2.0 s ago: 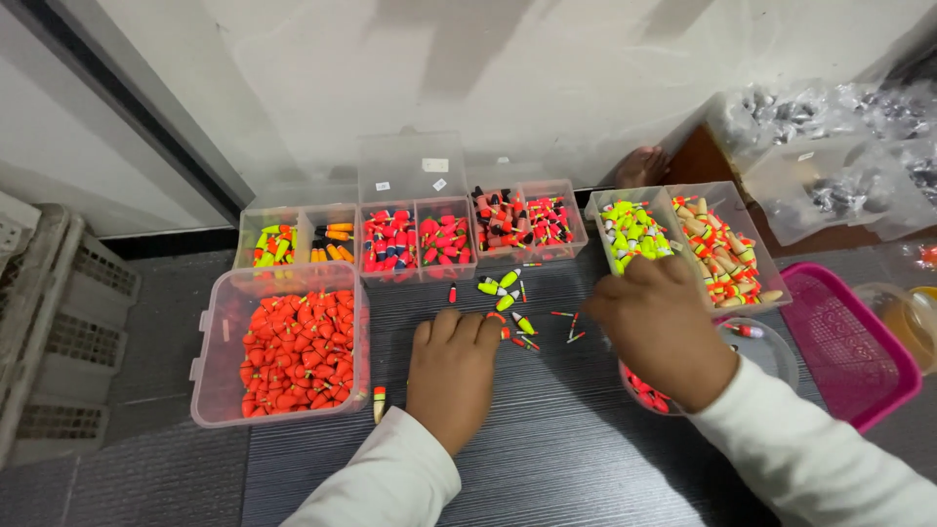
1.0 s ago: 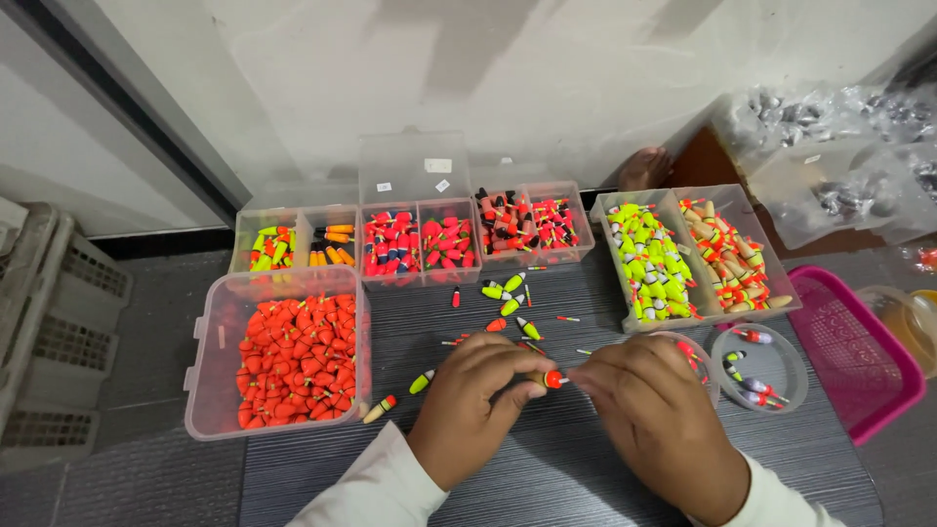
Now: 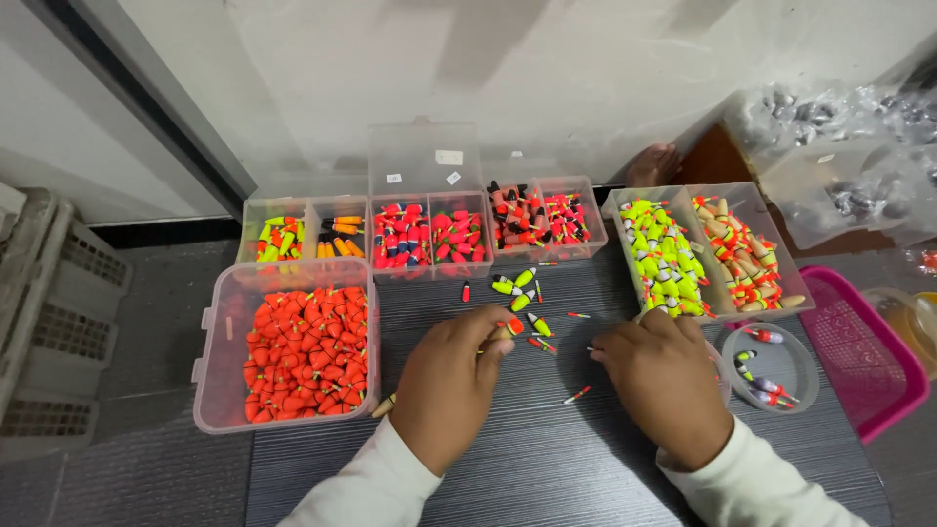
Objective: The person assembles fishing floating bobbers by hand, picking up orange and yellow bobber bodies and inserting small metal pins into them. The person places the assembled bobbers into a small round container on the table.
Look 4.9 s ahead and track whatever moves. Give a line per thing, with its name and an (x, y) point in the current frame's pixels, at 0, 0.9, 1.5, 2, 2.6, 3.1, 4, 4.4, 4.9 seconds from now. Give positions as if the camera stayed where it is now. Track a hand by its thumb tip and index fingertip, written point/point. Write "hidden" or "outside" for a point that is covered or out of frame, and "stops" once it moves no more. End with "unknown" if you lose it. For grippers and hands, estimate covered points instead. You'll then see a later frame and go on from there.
tan bobber with orange tip: (508, 329) (559, 378) (552, 378) (556, 362) hidden hidden hidden hidden hidden
yellow and white bobber: hidden (483, 338) (483, 338) (483, 338) hidden hidden (540, 363) (547, 373) (553, 374)
thin red and white pin: (577, 395) (577, 395) (577, 395) (577, 395) (577, 395) (577, 395) (580, 375) (575, 382) hidden
left hand: (506, 341)/(508, 322) (549, 379)/(559, 377) (557, 382)/(559, 375) (558, 381)/(556, 348) (484, 326)/(484, 287) (481, 328)/(496, 303) (542, 378)/(541, 359) (547, 388)/(543, 368) (558, 381)/(549, 381)
right hand: (595, 357)/(600, 353) (585, 384)/(584, 381) (575, 377)/(573, 391) (585, 369)/(578, 376) (776, 287)/(769, 293) (588, 367)/(581, 361) (592, 383)/(581, 368) (589, 391)/(581, 376) (587, 389)/(579, 377)

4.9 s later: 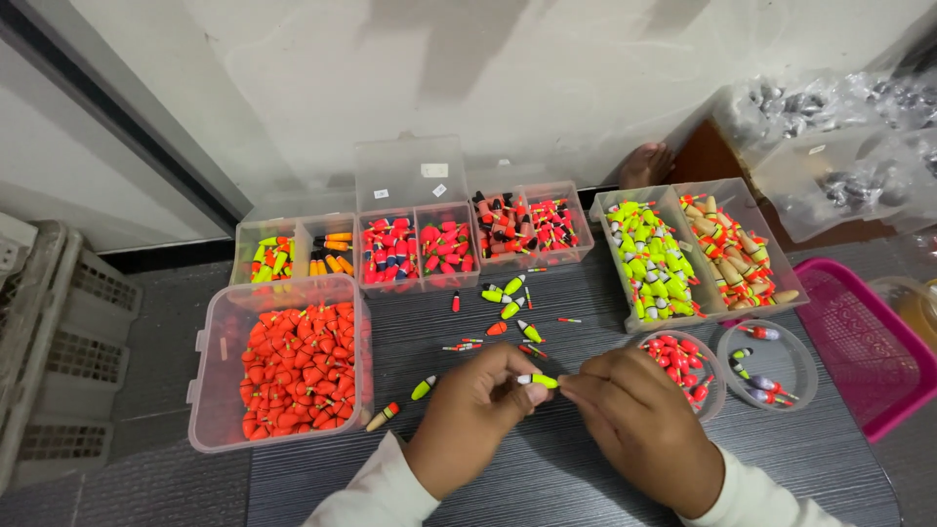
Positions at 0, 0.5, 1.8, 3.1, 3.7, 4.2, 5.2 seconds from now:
tan bobber with orange tip: (382, 417) (382, 417) (382, 417) (382, 417) hidden hidden (547, 433)
thin striped pin: hidden hidden hidden hidden (578, 376) (582, 388) (564, 432)
left hand: (545, 388)/(536, 388) (540, 397)/(538, 389) (453, 333)/(463, 306) (600, 526)/(595, 516) (411, 411)/(396, 386) (490, 421)/(493, 409) (539, 443)/(543, 426)
right hand: (572, 395)/(563, 383) (566, 385)/(566, 394) (635, 292)/(640, 281) (560, 351)/(560, 347) (586, 382)/(574, 361) (590, 393)/(590, 388) (573, 443)/(581, 432)

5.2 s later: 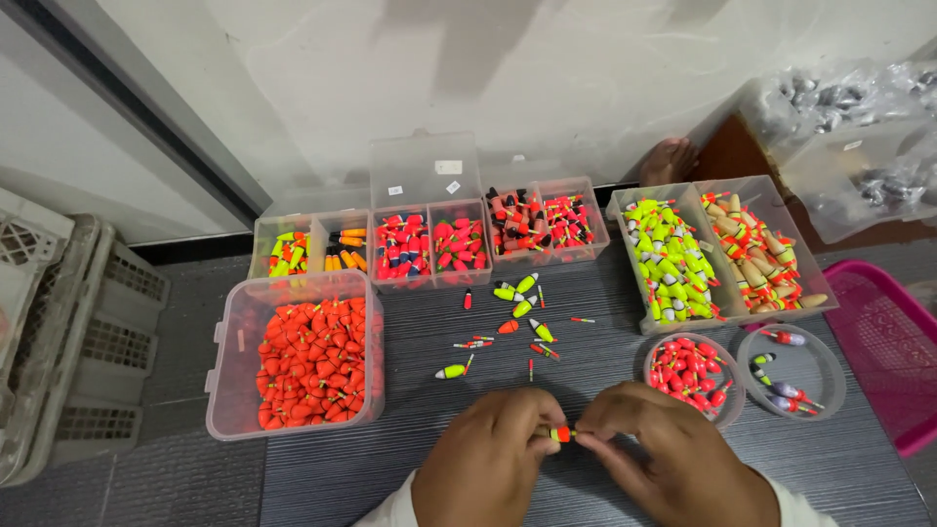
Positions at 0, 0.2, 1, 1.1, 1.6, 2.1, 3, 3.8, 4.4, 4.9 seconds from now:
tan bobber with orange tip: (556, 433) (568, 429) (560, 404) (559, 404) (563, 402) (787, 302) hidden hidden hidden hidden
yellow and white bobber: (451, 372) (451, 372) (451, 372) (451, 372) (451, 372) hidden hidden (542, 413) (544, 420) (545, 423)
thin striped pin: hidden hidden (540, 297) (540, 297) (540, 297) (540, 297) hidden (579, 424) (573, 426) (571, 422)
left hand: (549, 443)/(554, 426) (563, 442)/(562, 416) (560, 409)/(550, 412) (557, 407)/(556, 400) (536, 404)/(563, 390) (447, 375)/(434, 338) (456, 389)/(465, 372) (527, 399)/(524, 399) (536, 403)/(529, 401) (541, 407)/(527, 402)
right hand: (583, 445)/(591, 434) (590, 433)/(582, 412) (590, 403)/(580, 405) (588, 403)/(579, 404) (575, 407)/(569, 404) (772, 284)/(776, 278) (549, 300)/(558, 306) (600, 439)/(629, 436) (597, 439)/(632, 450) (590, 433)/(614, 469)

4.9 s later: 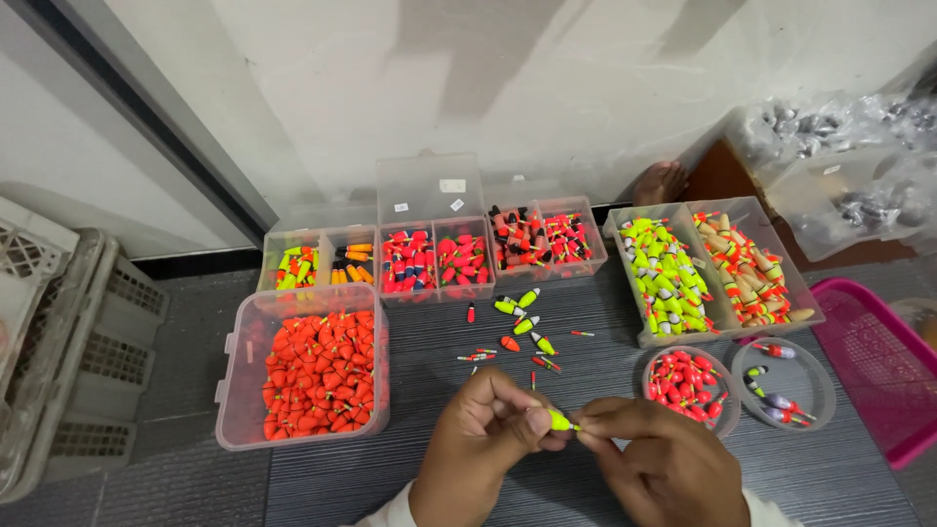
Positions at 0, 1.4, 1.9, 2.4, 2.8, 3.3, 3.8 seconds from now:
yellow and white bobber: (558, 420) (549, 398) (508, 381) (513, 444) stops
small orange bobber: (509, 344) (509, 344) (509, 344) (531, 351) (548, 357) (566, 385) (569, 385)
thin striped pin: (575, 427) (571, 397) (597, 345) (606, 344) (599, 384) (602, 396) (603, 393)
left hand: (545, 417)/(531, 412) (542, 408)/(543, 389) (502, 393)/(503, 381) (484, 366)/(518, 338) (548, 364)/(550, 355) (562, 386)/(564, 382) (572, 389)/(568, 386)
right hand: (592, 442)/(616, 477) (580, 396)/(577, 415) (609, 356)/(602, 354) (614, 353)/(608, 342) (599, 390)/(594, 384) (599, 407)/(596, 396) (596, 406)/(595, 394)

